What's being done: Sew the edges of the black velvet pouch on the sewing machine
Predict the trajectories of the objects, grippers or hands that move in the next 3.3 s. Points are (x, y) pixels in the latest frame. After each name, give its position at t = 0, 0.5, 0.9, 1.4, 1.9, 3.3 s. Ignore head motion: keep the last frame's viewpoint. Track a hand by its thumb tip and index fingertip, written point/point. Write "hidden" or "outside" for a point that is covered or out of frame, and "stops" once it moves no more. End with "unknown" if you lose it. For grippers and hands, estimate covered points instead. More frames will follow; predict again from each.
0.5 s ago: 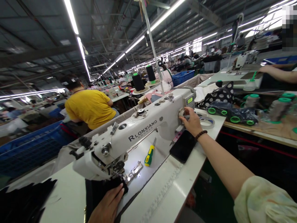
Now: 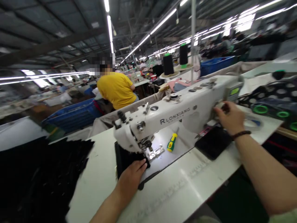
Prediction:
black velvet zipper pouch: (129, 161) (132, 158) (132, 158) (131, 156) (130, 155) (128, 153)
left hand: (138, 170)/(147, 165) (144, 173)/(148, 166) (146, 173)/(148, 167) (145, 168)/(146, 165) (143, 168)/(147, 163) (142, 162)/(146, 158)

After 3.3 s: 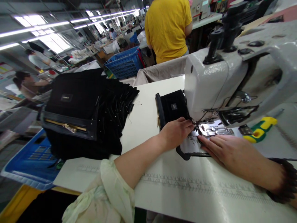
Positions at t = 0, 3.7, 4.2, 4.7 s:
black velvet zipper pouch: (174, 113) (177, 151) (173, 155) (175, 154)
left hand: (189, 130)/(193, 127) (202, 153)/(198, 145) (207, 181)/(204, 158) (203, 166)/(201, 155)

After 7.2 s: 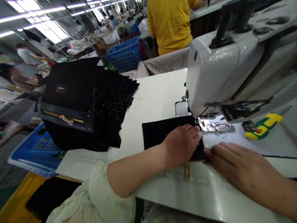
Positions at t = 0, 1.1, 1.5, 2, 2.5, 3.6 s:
black velvet zipper pouch: (171, 140) (169, 128) (169, 125) (170, 122) stops
left hand: (198, 143)/(199, 136) (202, 148)/(198, 137) (200, 145)/(198, 133) (194, 129)/(194, 127) (193, 142)/(196, 136) (194, 141)/(197, 137)
right hand: (212, 160)/(206, 157) (205, 143)/(204, 141) (204, 139)/(204, 136) (212, 139)/(202, 123) (212, 145)/(203, 135) (207, 140)/(204, 139)

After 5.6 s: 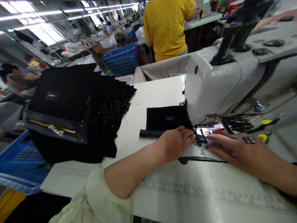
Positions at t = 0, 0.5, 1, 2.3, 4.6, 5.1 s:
right hand: (213, 142)/(209, 138) (211, 141)/(213, 140) (211, 144)/(203, 139) (215, 143)/(203, 138) (216, 146)/(200, 137) (218, 146)/(200, 137)

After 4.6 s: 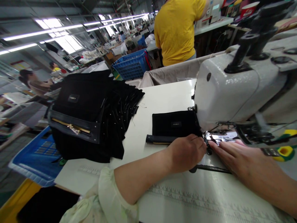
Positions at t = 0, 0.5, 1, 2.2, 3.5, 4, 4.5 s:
right hand: (228, 156)/(210, 144) (230, 156)/(210, 144) (227, 153)/(213, 148) (223, 152)/(212, 147) (217, 149)/(208, 143) stops

